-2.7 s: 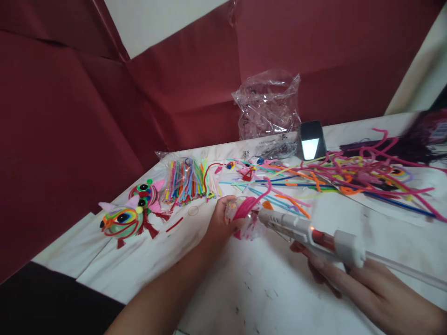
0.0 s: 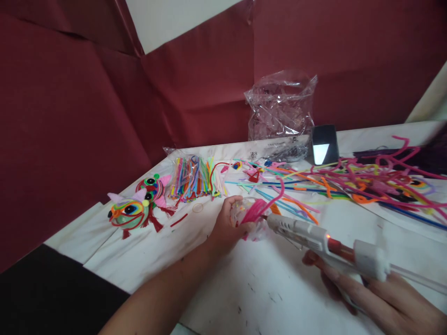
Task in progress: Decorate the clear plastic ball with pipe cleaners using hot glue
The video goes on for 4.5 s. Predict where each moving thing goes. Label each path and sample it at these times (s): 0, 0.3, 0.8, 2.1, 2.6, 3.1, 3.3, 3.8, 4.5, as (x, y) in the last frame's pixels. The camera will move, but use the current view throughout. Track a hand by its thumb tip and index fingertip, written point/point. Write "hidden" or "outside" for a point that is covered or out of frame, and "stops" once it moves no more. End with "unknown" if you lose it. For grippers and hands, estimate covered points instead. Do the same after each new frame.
white hot glue gun: (324, 244) (325, 241) (323, 243) (326, 236) (330, 240) (331, 237) (328, 243) (330, 236) (328, 238)
right hand: (341, 272)/(324, 266) (339, 268)/(322, 268) (336, 268)/(319, 269) (341, 265)/(325, 266) (343, 268)/(324, 264) (344, 264)/(326, 263) (342, 271)/(323, 267) (345, 267)/(325, 264) (340, 265)/(324, 267)

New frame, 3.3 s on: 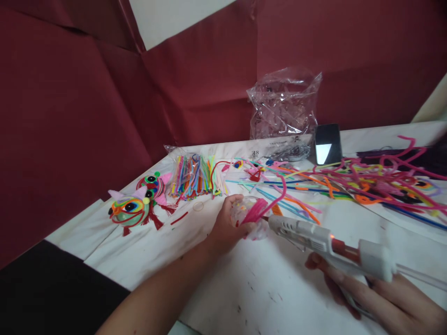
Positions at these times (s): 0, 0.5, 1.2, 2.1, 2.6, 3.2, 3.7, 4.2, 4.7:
white hot glue gun: (328, 244) (331, 236) (328, 238) (328, 237) hidden hidden (397, 252) stops
left hand: (267, 225)/(253, 199) (267, 224)/(252, 199) (266, 223)/(251, 198) (266, 226)/(252, 199) (264, 224)/(251, 198) (268, 236)/(259, 202) (271, 235)/(259, 200) (272, 235)/(258, 204) (271, 236)/(261, 204)
right hand: (342, 272)/(323, 268) (345, 268)/(325, 265) (340, 266)/(323, 268) (341, 263)/(331, 278) unknown

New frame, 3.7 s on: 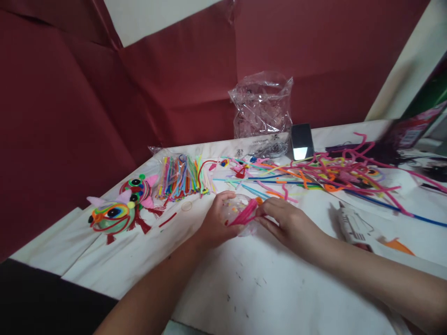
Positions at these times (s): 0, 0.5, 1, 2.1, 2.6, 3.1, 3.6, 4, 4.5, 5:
left hand: (256, 228)/(245, 196) (258, 227)/(244, 200) (257, 228)/(247, 199) (262, 230)/(245, 204) stops
right hand: (268, 215)/(270, 221) (267, 217)/(268, 222) (269, 217)/(271, 221) (268, 219)/(272, 224) (269, 219)/(274, 226) (268, 222)/(271, 229) (269, 221)/(272, 228) (266, 224)/(270, 230) (269, 221)/(273, 229) (268, 224)/(270, 231)

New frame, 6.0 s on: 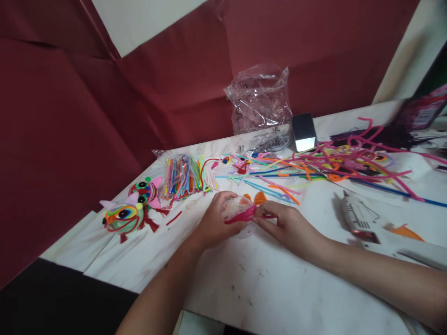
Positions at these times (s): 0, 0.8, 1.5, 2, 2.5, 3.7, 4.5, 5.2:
white hot glue gun: (361, 218) (361, 218) (361, 218) (361, 218) (361, 218) (361, 218) (314, 215) (287, 217)
left hand: (256, 222)/(247, 196) (260, 220)/(246, 196) (257, 221)/(246, 195) (258, 220)/(244, 195) (259, 221)/(243, 195) (238, 200)/(232, 191) (241, 203)/(231, 192) (244, 206)/(233, 193)
right hand: (265, 215)/(270, 223) (267, 215)/(270, 224) (267, 214)/(269, 220) (266, 214)/(268, 219) (268, 214)/(268, 219) (396, 221)/(395, 206) (325, 223)/(314, 234) (294, 227)/(292, 236)

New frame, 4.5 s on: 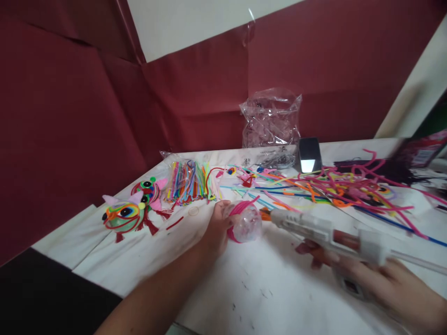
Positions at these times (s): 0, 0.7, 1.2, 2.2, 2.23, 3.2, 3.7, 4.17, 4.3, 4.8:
white hot glue gun: (330, 237) (300, 236) (300, 236) (301, 237) stops
right hand: (339, 247)/(325, 257) (307, 247)/(301, 256) (308, 249)/(299, 253) (307, 251)/(296, 244) (308, 250)/(296, 245) (305, 250)/(298, 250) (307, 249)/(301, 254) (308, 251)/(298, 252) (309, 254)/(298, 252) (309, 248)/(300, 252)

